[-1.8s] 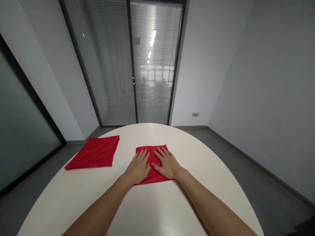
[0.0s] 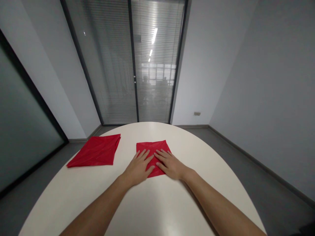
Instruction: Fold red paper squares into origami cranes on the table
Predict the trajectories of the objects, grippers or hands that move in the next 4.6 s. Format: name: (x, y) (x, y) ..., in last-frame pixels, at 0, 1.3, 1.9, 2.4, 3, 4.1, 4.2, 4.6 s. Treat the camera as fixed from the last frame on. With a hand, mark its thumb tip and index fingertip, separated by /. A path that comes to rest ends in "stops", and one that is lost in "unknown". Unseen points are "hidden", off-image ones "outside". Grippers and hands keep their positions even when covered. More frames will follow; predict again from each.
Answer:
red paper square: (153, 158) (155, 154) (154, 151) (154, 152) (156, 151) (156, 157) stops
left hand: (154, 166)/(155, 156) (154, 167)/(155, 163) (149, 163)/(153, 161) (148, 157)/(147, 153) (144, 152)/(143, 145) (152, 163)/(156, 155) (152, 163)/(157, 156) (152, 164)/(153, 154)
right hand: (157, 163)/(154, 154) (163, 170)/(159, 162) (164, 162)/(160, 159) (170, 155)/(168, 156) (171, 153)/(169, 148) (167, 153)/(162, 143) (160, 157)/(157, 146) (155, 164)/(156, 152)

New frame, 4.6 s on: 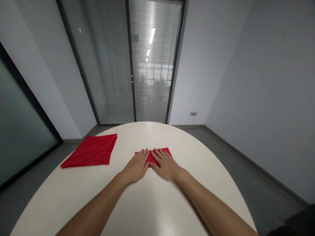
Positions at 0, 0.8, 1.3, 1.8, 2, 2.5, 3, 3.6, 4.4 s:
red paper square: (153, 157) (151, 156) (149, 158) (149, 157) (149, 154) (148, 153) stops
left hand: (148, 162)/(150, 152) (151, 163)/(153, 156) (146, 160)/(148, 156) (149, 161)/(150, 156) (149, 162)/(150, 155) (148, 161)/(149, 158) (146, 160)/(146, 161) (145, 161)/(148, 158) (146, 161)/(151, 158)
right hand: (151, 163)/(152, 151) (155, 161)/(154, 151) (156, 162)/(151, 157) (158, 162)/(153, 154) (158, 159)/(154, 156) (156, 160)/(153, 159) (160, 156)/(157, 150) (161, 154)/(157, 147) (150, 166)/(149, 153)

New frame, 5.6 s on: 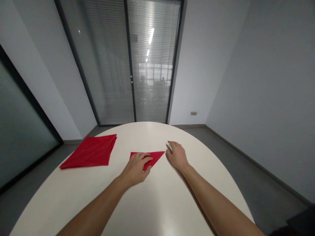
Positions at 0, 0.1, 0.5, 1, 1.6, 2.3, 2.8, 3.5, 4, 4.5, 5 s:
red paper square: (147, 159) (148, 158) (148, 159) (148, 160) (147, 158) (151, 150) (160, 161) (159, 165) (149, 159) stops
left hand: (149, 166)/(153, 159) (149, 166)/(153, 158) (151, 167)/(153, 156) (150, 167)/(153, 157) (149, 162)/(152, 159) (142, 152)/(144, 150) (147, 154)/(148, 155) (151, 163)/(156, 160) (146, 160)/(148, 158) (145, 160)/(146, 151) (142, 158)/(139, 149)
right hand: (168, 150)/(167, 143) (164, 150)/(161, 147) (160, 155)/(156, 152) (157, 160)/(151, 158) (154, 160)/(152, 159) (158, 150)/(159, 148) (161, 145)/(160, 145) (159, 150)/(157, 149) (153, 164)/(146, 160) (151, 170)/(146, 161) (151, 171)/(147, 159)

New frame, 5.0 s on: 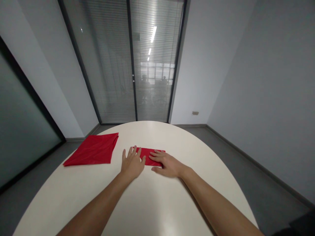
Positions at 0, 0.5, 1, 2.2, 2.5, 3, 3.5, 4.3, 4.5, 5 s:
left hand: (144, 156)/(140, 148) (144, 155)/(143, 147) (144, 156)/(145, 149) (146, 159)/(149, 154) (149, 160)/(151, 156) (151, 162)/(153, 155) (149, 161)/(151, 151) (152, 164)/(153, 154) stops
right hand: (153, 170)/(148, 158) (152, 170)/(148, 158) (152, 170)/(148, 158) (157, 157)/(157, 153) (159, 154)/(158, 145) (156, 157)/(154, 153) (152, 163)/(148, 157) (154, 162)/(155, 150) (153, 164)/(155, 149) (163, 153)/(166, 143)

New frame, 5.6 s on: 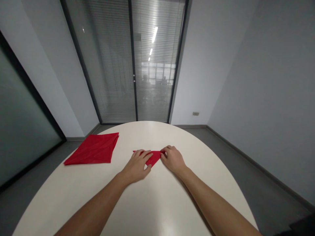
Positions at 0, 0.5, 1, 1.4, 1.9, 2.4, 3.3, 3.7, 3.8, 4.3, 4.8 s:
left hand: (149, 165)/(154, 154) (147, 158)/(151, 155) (150, 163)/(150, 158) (145, 163)/(151, 159) (148, 161)/(150, 158) (146, 158)/(148, 158) (143, 151)/(145, 148) (140, 150)/(141, 146) (141, 150)/(143, 148) (141, 152)/(146, 149) (150, 164)/(156, 156)
right hand: (162, 153)/(161, 153) (159, 157)/(159, 163) (161, 159)/(154, 154) (160, 159)/(155, 153) (160, 155)/(158, 157) (159, 155)/(156, 155) (160, 154)/(162, 137) (160, 154)/(156, 141) (160, 154)/(154, 146) (157, 159)/(150, 156) (158, 156)/(153, 154)

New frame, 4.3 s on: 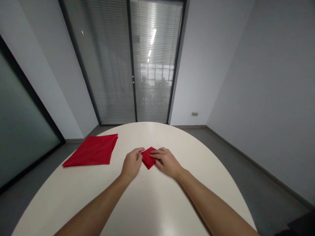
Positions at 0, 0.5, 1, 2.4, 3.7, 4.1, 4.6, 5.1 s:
left hand: (140, 153)/(145, 150) (149, 165)/(155, 157) (151, 168)/(155, 156) (146, 161)/(149, 154) (143, 155)/(144, 150) (142, 153)/(147, 148) (145, 157)/(148, 152) (147, 160)/(148, 153)
right hand: (155, 160)/(149, 157) (157, 157)/(152, 155) (157, 159)/(151, 153) (155, 163)/(150, 155) (153, 157)/(148, 151) (155, 156)/(150, 151) (153, 164)/(149, 153) (155, 157)/(153, 157)

